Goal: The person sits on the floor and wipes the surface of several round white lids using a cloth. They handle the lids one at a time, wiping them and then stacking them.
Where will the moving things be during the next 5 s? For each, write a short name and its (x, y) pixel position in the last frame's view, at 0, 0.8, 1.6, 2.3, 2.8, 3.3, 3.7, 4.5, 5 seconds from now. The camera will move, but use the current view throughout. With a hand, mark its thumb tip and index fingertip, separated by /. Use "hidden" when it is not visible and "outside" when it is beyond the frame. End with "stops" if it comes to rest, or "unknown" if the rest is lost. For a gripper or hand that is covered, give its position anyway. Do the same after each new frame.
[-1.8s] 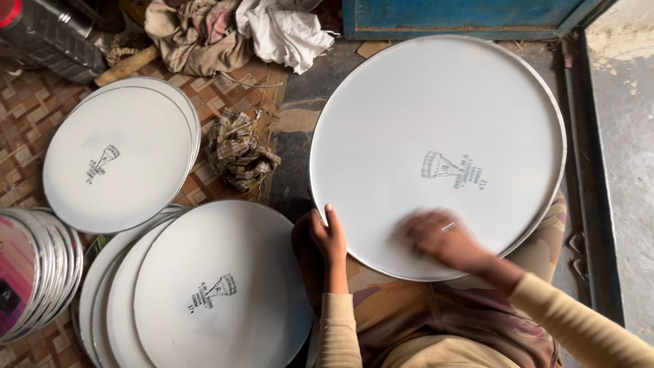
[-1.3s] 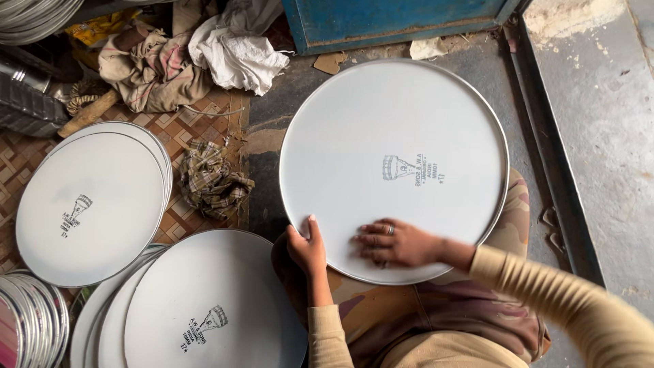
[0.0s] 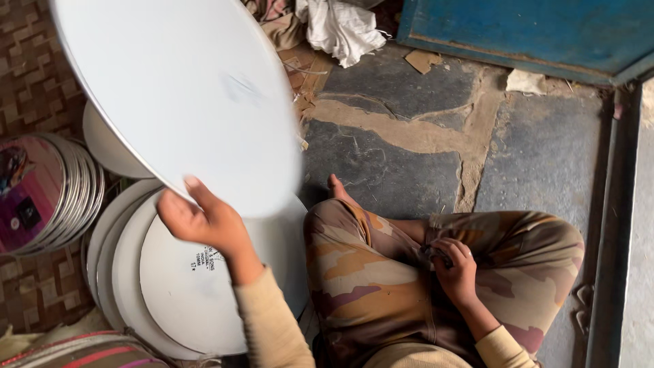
round white lid with black logo: (182, 87) (183, 131) (162, 125) (162, 125) (134, 105) (136, 101) (134, 94) (141, 93) (174, 92)
small dark wiping cloth: (437, 256) (440, 255) (438, 241) (444, 246) (453, 249) (453, 253) (452, 250) (450, 244) (448, 240)
left hand: (194, 179)/(193, 185) (181, 192)/(168, 193) (235, 193)/(225, 195) (211, 177)/(198, 174) (184, 159)/(170, 176) (203, 154)/(186, 168) (186, 148)/(165, 137) (208, 139)/(201, 129) (185, 261)/(147, 278)
right hand: (437, 253)/(437, 241) (437, 255)/(437, 240) (438, 245)/(437, 230) (441, 246)/(438, 232) (450, 246)/(447, 233) (452, 249)/(448, 234) (450, 245)/(449, 232) stops

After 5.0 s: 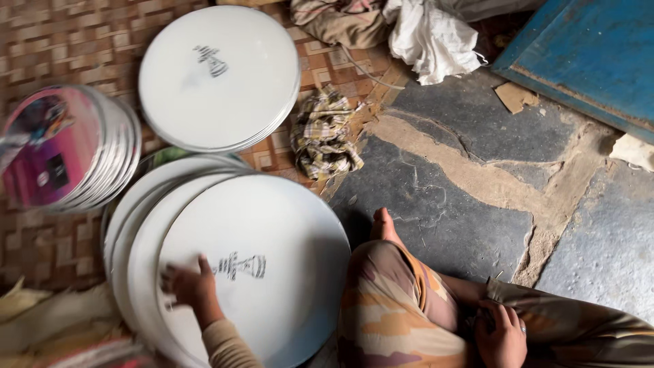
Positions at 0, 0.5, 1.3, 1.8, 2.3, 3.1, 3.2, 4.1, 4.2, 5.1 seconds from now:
round white lid with black logo: (253, 271) (263, 285) (392, 147) (537, 275) (545, 266) (552, 278) (542, 280) (546, 283) (554, 285) (514, 276)
small dark wiping cloth: (486, 315) (493, 321) (524, 346) (458, 356) outside (437, 228) (496, 168) outside outside outside
left hand: (206, 256)/(166, 265) (207, 295)/(157, 333) (220, 186)/(235, 203) (390, 237)/(389, 230) (406, 247)/(394, 231) (405, 242)/(391, 222) (402, 243)/(389, 222) (420, 242)/(408, 250) (421, 242)/(408, 250) (398, 236)/(385, 243)
right hand: (483, 317)/(486, 303) (489, 323)/(491, 307) (543, 351)/(548, 336) (457, 366)/(445, 366) outside (451, 238)/(443, 227) (499, 182)/(493, 163) outside outside (640, 359)/(633, 340)

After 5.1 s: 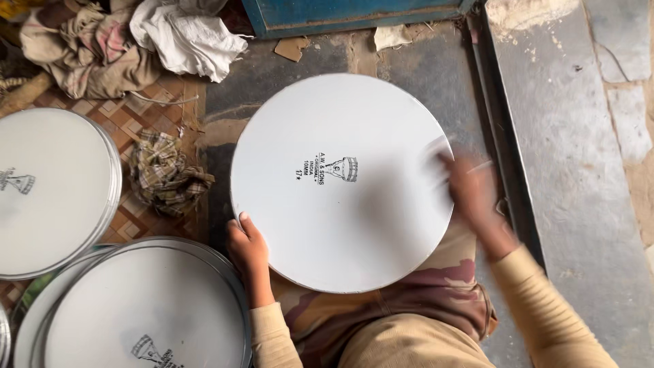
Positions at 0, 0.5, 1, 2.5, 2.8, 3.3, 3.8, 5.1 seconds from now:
round white lid with black logo: (342, 182) (361, 188) (375, 200) (354, 195) (352, 185) (362, 176) (368, 192) (290, 200)
small dark wiping cloth: (448, 167) (462, 159) (310, 179) (393, 110) (459, 177) (290, 254) (335, 237) (420, 229)
left hand: (249, 215)/(249, 227) (260, 221)/(262, 220) (268, 231)/(276, 222) (286, 237)/(267, 214) (277, 229)/(267, 212) (263, 228)/(274, 215) (284, 230)/(283, 219) (367, 275)/(366, 258)
right hand: (443, 178)/(432, 168) (462, 161)/(447, 149) (327, 184)/(317, 179) (392, 115)/(385, 106) (458, 195)/(446, 182) (311, 263)/(300, 257) (357, 242)/(340, 232) (415, 216)/(400, 199)

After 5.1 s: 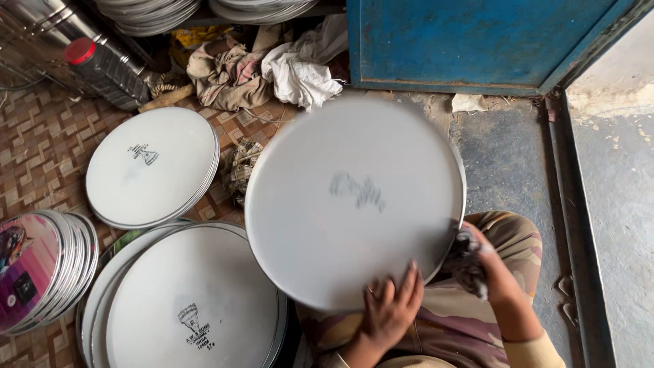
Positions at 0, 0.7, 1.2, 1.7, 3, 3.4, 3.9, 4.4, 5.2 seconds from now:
round white lid with black logo: (355, 203) (407, 236) (399, 226) (449, 238) (430, 228) (431, 246) (441, 237) (437, 241) (453, 243)
small dark wiping cloth: (467, 262) (531, 277) (470, 246) (436, 238) (349, 257) (437, 166) (348, 197) (525, 219) (360, 199)
left hand: (408, 287)/(411, 270) (320, 242)/(291, 234) (327, 239)/(298, 228) (343, 234)/(337, 232) (328, 240)/(327, 235) (339, 241)/(330, 243) (350, 239)/(332, 240) (347, 239)/(332, 241) (336, 245)/(334, 237)
right hand: (465, 247)/(452, 230) (516, 266)/(521, 241) (476, 234)/(475, 203) (442, 246)/(456, 218) (357, 263)/(349, 249) (435, 170)/(433, 166) (354, 208)/(344, 203) (519, 221)/(521, 217) (365, 208)/(360, 200)

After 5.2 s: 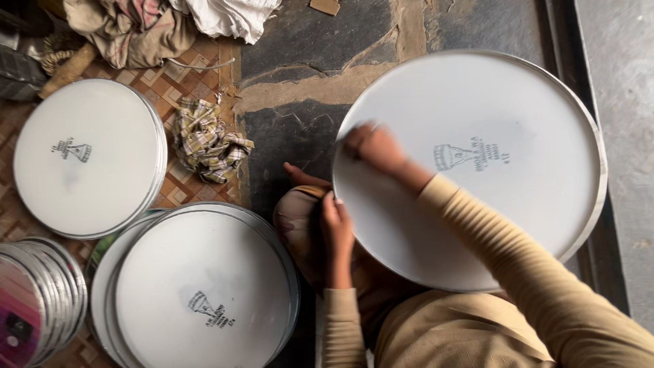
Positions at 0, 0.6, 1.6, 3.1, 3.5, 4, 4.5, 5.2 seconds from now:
small dark wiping cloth: (355, 141) (424, 215) (490, 113) (573, 194) (478, 271) (476, 136) (557, 244) (494, 67)
left hand: (341, 201)/(336, 191) (354, 202)/(342, 189) (362, 186)/(345, 184) (367, 184)/(345, 181) (366, 184)/(346, 180) (366, 183)/(345, 179) (369, 183)/(348, 178) (376, 185)/(346, 182)
right hand: (363, 151)/(355, 142) (439, 225)/(432, 221) (496, 128)/(486, 118) (576, 204)/(570, 192) (477, 282)/(461, 275) (480, 149)/(483, 133) (570, 248)/(570, 234) (494, 68)/(501, 63)

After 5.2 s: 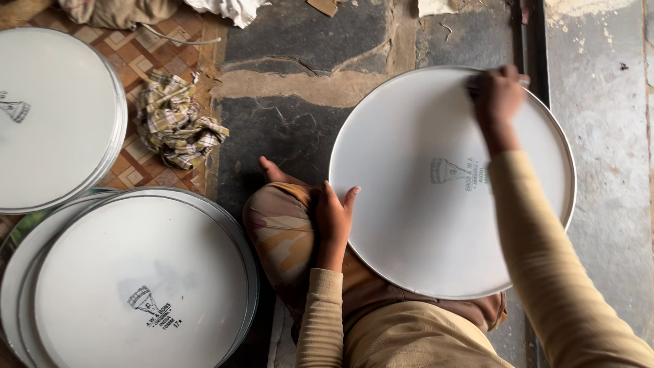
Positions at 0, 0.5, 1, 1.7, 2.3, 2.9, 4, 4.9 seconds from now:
round white lid with black logo: (452, 182) (468, 181) (459, 171) (373, 152) outside outside outside outside
small dark wiping cloth: (479, 87) (360, 197) (522, 251) (402, 188) (408, 212) hidden (418, 221) (427, 233)
left hand: (357, 189)/(326, 183) (340, 181)/(335, 182) (343, 177)/(339, 188) (269, 190)/(265, 184) (37, 152)/(27, 154) (76, 190)/(77, 188) (180, 360)/outside (212, 335)/outside
right hand: (480, 88)/(486, 84) (362, 212)/(355, 201) (522, 265)/(511, 241) (412, 201)/(400, 174) (412, 222)/(407, 201) (401, 209)/(396, 190) (416, 225)/(410, 205) (430, 242)/(424, 220)

